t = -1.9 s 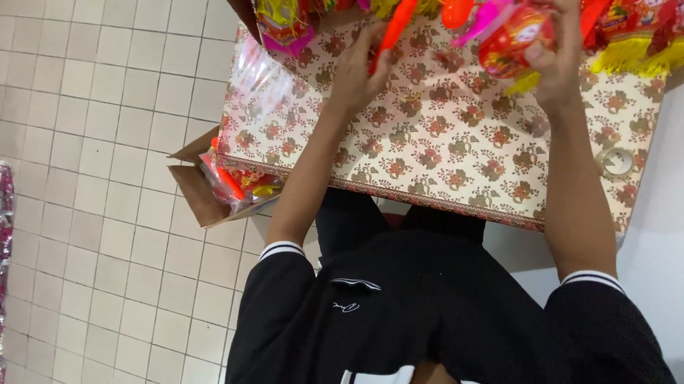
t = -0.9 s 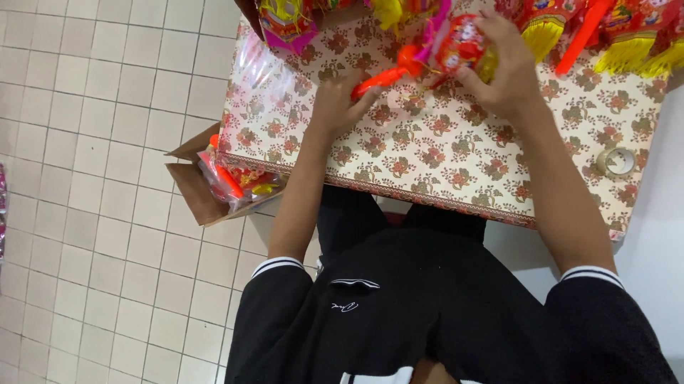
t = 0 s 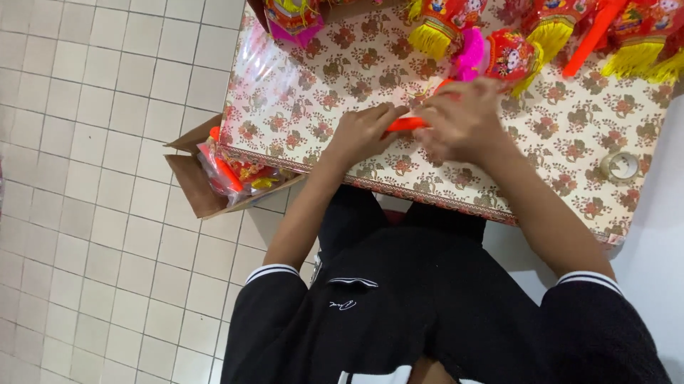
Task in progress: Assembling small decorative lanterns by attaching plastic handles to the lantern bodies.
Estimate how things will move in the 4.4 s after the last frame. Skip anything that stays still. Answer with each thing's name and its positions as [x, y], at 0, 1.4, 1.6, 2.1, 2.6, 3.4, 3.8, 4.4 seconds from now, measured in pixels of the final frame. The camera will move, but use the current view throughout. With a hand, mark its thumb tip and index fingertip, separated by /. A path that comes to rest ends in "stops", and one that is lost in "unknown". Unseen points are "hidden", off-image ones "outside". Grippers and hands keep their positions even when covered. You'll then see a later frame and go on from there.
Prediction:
orange plastic handle tube: [402, 125] [392, 110] stops
left hand: [405, 131]/[405, 114] [384, 113]/[379, 103] [381, 111]/[376, 105] [385, 111]/[374, 106] [392, 117]/[379, 101] [390, 117]/[381, 102] [391, 115]/[385, 98] [391, 115]/[389, 102]
right hand: [419, 126]/[422, 113] [411, 105]/[415, 101] [410, 109]/[414, 99] [410, 114]/[416, 99] [415, 114]/[417, 94] [414, 116]/[417, 98] [414, 116]/[417, 97] [408, 116]/[411, 96]

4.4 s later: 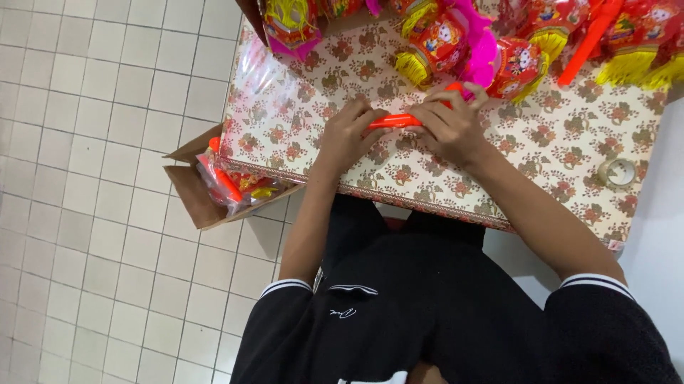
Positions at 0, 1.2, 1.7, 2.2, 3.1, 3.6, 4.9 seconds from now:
red lantern body with yellow fringe: [517, 66] [517, 66] [517, 66] [517, 66] [504, 90] [502, 95] [508, 101]
pink plastic lantern roof with orange fitting: [481, 64] [481, 64] [481, 64] [481, 64] [478, 102] [485, 107] [476, 112]
orange plastic handle tube: [392, 122] [412, 103] [387, 82] [405, 98] [391, 86] [404, 86] [410, 114]
left hand: [389, 127]/[386, 114] [411, 111]/[413, 97] [398, 91]/[407, 74] [406, 122]/[423, 82] [401, 66]/[396, 73] [413, 87]/[413, 69] [427, 114]/[433, 91]
right hand: [405, 128]/[408, 109] [413, 110]/[418, 99] [399, 126]/[403, 119] [389, 160]/[385, 155] [415, 137]/[418, 116] [418, 140]/[428, 132] [509, 94]/[501, 59]

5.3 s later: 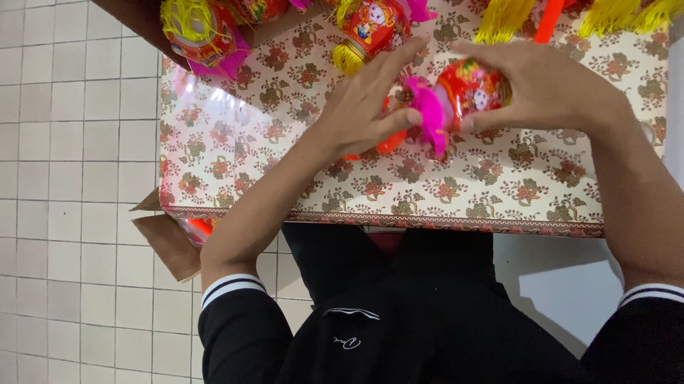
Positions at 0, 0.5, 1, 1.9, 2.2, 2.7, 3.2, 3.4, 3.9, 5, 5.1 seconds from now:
red lantern body with yellow fringe: [472, 92] [463, 85] [457, 102] [459, 104] [450, 116] [462, 98] [457, 106] [464, 93] [458, 94] [446, 95] [451, 91]
pink plastic lantern roof with orange fitting: [429, 115] [404, 101] [396, 104] [399, 120] [387, 111] [398, 115] [389, 111] [393, 112] [390, 108] [383, 104] [384, 102]
left hand: [416, 115]/[423, 41] [437, 148]/[417, 44] [426, 155]/[417, 64] [435, 165]/[425, 86] [418, 171]/[407, 72] [437, 142]/[423, 87] [423, 168]/[409, 64] [434, 154]/[416, 76] [428, 160]/[411, 62] [418, 165]/[404, 56] [425, 151]/[404, 58]
right hand: [461, 130]/[450, 46] [436, 134]/[480, 42] [430, 152]/[475, 80] [459, 171]/[483, 68] [447, 135]/[455, 154] [470, 145]/[483, 51] [458, 115]/[462, 137] [468, 171]/[504, 75] [457, 133]/[478, 106] [445, 116]/[459, 109] [437, 152]/[477, 83]

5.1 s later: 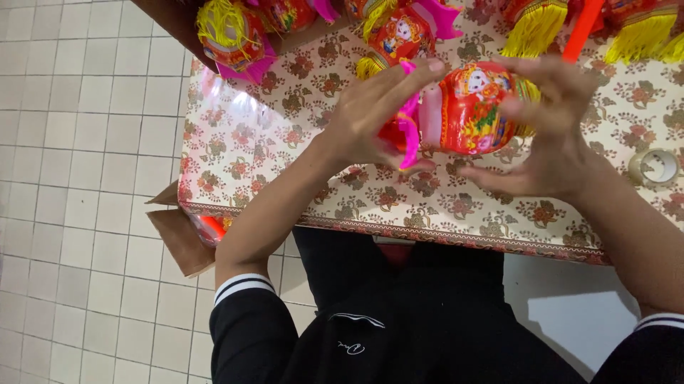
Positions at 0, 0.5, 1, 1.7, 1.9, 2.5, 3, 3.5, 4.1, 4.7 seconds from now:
red lantern body with yellow fringe: [478, 109] [496, 93] [548, 73] [478, 107] [515, 88] stops
pink plastic lantern roof with orange fitting: [407, 115] [394, 104] [373, 82] [396, 93] [417, 99] [420, 111] [424, 122] [414, 108] [437, 121] [474, 95]
left hand: [444, 165]/[430, 73] [425, 150]/[415, 50] [365, 113]/[401, 18] [400, 152]/[398, 47] [437, 158]/[408, 68] [444, 134]/[409, 99] [446, 119]/[428, 108] [452, 128]/[391, 78] [412, 174]/[432, 46] [442, 119]/[447, 95]
right hand: [456, 166]/[503, 102] [481, 139]/[532, 84] [529, 122]/[622, 31] [461, 127]/[472, 64] [489, 123]/[498, 110] [454, 173]/[462, 182] [442, 160]/[454, 159] [430, 214]/[430, 204] [476, 130]/[495, 128] [513, 119]/[539, 123]

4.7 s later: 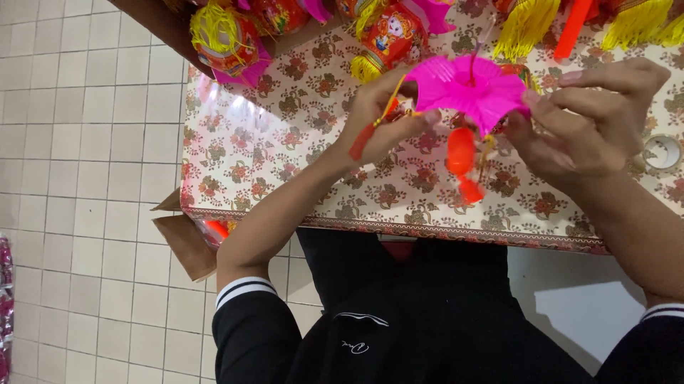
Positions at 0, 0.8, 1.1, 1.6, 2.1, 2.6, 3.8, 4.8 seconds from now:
red lantern body with yellow fringe: [514, 79] [514, 79] [514, 79] [514, 79] [514, 79] [514, 79] [504, 93] [551, 52]
pink plastic lantern roof with orange fitting: [468, 90] [446, 111] [456, 131] [459, 125] [456, 130] [453, 131] [424, 90] [423, 71]
left hand: [437, 115]/[442, 90] [414, 125]/[400, 133] [429, 143]/[452, 128] [439, 135]/[454, 119] [442, 135]/[454, 114] [441, 141]/[449, 116] [414, 101]/[413, 76] [410, 87]/[415, 62]
right hand: [509, 112]/[535, 115] [483, 178]/[489, 143] [487, 138]/[492, 110] [467, 139]/[479, 130] [458, 139]/[475, 131] [454, 144]/[473, 135] [487, 120]/[498, 77] [505, 71]/[555, 31]

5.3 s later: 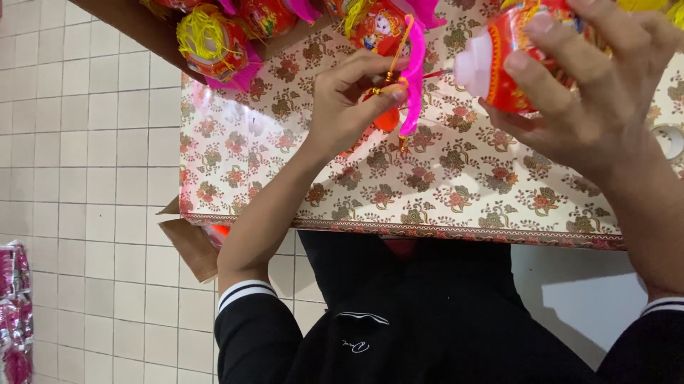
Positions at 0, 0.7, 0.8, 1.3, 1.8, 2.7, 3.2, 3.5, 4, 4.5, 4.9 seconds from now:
red lantern body with yellow fringe: [524, 59] [497, 87] [495, 90] [497, 98] [485, 110] [487, 113] [485, 110] [489, 110] [490, 100] stops
pink plastic lantern roof with orange fitting: [413, 78] [424, 91] [425, 92] [427, 92] [419, 91] [420, 96] [420, 99] [423, 98] [425, 90] [424, 86] [427, 96]
left hand: [404, 91]/[405, 63] [413, 103]/[413, 79] [417, 105]/[416, 80] [420, 113]/[419, 90] [404, 99]/[412, 82] [410, 115]/[412, 95] [406, 106]/[414, 96] [410, 109]/[415, 102] [409, 107]/[414, 98] [395, 95]/[409, 70] [418, 112]/[417, 95]
right hand: [465, 76]/[513, 55] [457, 116]/[475, 96] [446, 132]/[472, 100] [446, 165]/[505, 101] [481, 129]/[464, 129] [459, 170]/[466, 130] [460, 168]/[484, 99] [465, 170]/[486, 76] [489, 128]/[487, 48] [475, 152]/[481, 121] [449, 139]/[466, 109]

